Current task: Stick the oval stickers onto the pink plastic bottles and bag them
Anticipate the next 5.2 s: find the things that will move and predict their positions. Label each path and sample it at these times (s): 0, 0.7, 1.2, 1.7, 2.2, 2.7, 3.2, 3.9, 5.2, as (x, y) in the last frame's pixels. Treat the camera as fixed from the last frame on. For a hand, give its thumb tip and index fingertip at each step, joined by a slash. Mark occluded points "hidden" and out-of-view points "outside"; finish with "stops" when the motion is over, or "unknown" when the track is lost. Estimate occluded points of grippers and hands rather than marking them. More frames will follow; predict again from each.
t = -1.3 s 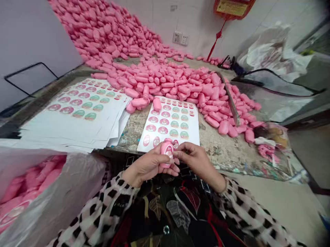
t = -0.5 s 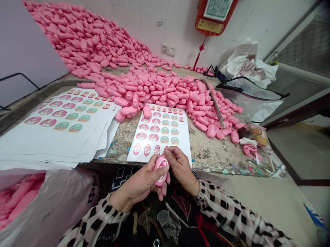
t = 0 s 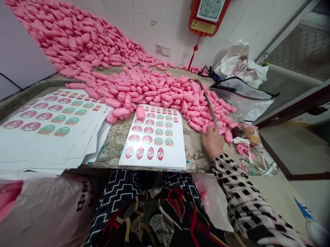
pink plastic bottle: (207, 128) (144, 173) (152, 171) (155, 174) (156, 173) (154, 174) (129, 173) (136, 172) (147, 174)
pink oval sticker: (160, 154) (160, 154) (160, 154) (160, 154) (160, 154) (160, 148) (159, 150) (144, 166) (150, 169)
right hand: (204, 132)/(208, 129) (149, 182)/(149, 156) (170, 151)/(169, 150) (168, 151)/(168, 151) (166, 152)/(167, 154) (164, 148)/(167, 150) (163, 148)/(167, 150) (148, 164)/(154, 165) (152, 154)/(158, 160)

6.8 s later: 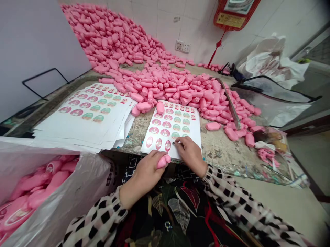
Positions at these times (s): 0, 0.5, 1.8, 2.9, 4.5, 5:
pink plastic bottle: (163, 161) (167, 164) (167, 165) (162, 156) (161, 151) (150, 153)
pink oval sticker: (168, 145) (168, 145) (171, 138) (164, 155) (166, 156) (166, 151)
left hand: (166, 163)/(169, 155) (167, 170)/(172, 153) (164, 167)/(174, 153) (159, 140)/(171, 146) (162, 145)/(165, 144) (144, 139)/(152, 140)
right hand: (177, 143)/(175, 143) (175, 143)/(175, 143) (173, 138)/(176, 142) (169, 154)/(172, 157) (169, 156)/(173, 160) (171, 153)/(175, 156)

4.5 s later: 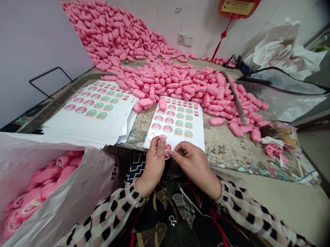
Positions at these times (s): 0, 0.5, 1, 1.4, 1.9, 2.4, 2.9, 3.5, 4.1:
pink plastic bottle: (162, 145) (152, 147) (162, 153) (162, 154) (162, 154) (163, 154) (164, 155) (163, 156) (160, 155)
pink oval sticker: (168, 152) (168, 146) (163, 155) (163, 155) (164, 155) (164, 155) (164, 157) (164, 156) (161, 156)
left hand: (164, 140)/(167, 140) (146, 135)/(153, 136) (157, 138)/(167, 141) (157, 139)/(168, 142) (159, 138)/(170, 143) (159, 138)/(170, 144) (160, 139)/(171, 144) (163, 140)/(169, 143) (159, 139)/(164, 141)
right hand: (170, 151)/(175, 155) (173, 147)/(177, 151) (168, 155)/(171, 156) (167, 155)/(171, 156) (167, 155)/(171, 156) (168, 154)/(171, 156) (167, 156)/(170, 159) (163, 159)/(175, 160) (163, 159)/(179, 161)

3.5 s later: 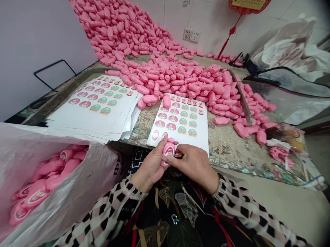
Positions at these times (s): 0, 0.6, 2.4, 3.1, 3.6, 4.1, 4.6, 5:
pink plastic bottle: (221, 121) (221, 121) (200, 123) (150, 156) (162, 154) (164, 155) (163, 156) (160, 157)
left hand: (168, 138)/(174, 141) (163, 137)/(168, 139) (146, 146)/(145, 137) (161, 155)/(159, 148) (162, 161)/(170, 146) (161, 161)/(172, 144) (163, 159)/(171, 142) (161, 160)/(168, 145)
right hand: (167, 157)/(179, 158) (167, 157)/(183, 159) (208, 131)/(201, 122) (174, 135)/(173, 135) (172, 133)/(173, 135) (171, 136)/(172, 139) (167, 132)/(171, 136) (173, 133)/(177, 137)

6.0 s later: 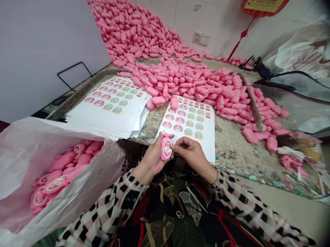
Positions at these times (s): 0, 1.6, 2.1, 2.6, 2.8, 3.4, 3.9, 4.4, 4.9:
pink plastic bottle: (250, 135) (250, 135) (249, 131) (204, 134) (170, 156) (161, 152) (164, 153) stops
left hand: (163, 134)/(173, 137) (167, 140)/(172, 147) unknown
right hand: (172, 146)/(176, 148) (190, 141)/(189, 136) (248, 137)/(249, 134) (207, 135)/(205, 131) (174, 151)/(172, 148) (170, 131)/(170, 132) (169, 131)/(170, 132) (168, 133)/(169, 135) (169, 134)/(170, 136)

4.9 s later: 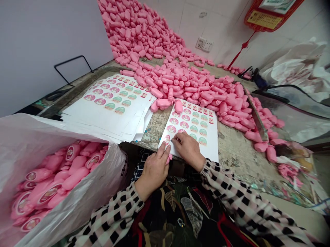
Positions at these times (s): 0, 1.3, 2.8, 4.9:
pink plastic bottle: (169, 158) (169, 160) (176, 161) hidden
pink oval sticker: (167, 139) (167, 139) (171, 155) hidden
left hand: (166, 161)/(171, 147) (168, 162)/(171, 147) (166, 138)/(179, 142) unknown
right hand: (174, 139)/(175, 141) (169, 138)/(175, 138) (177, 156)/(180, 157) (208, 153)/(206, 150)

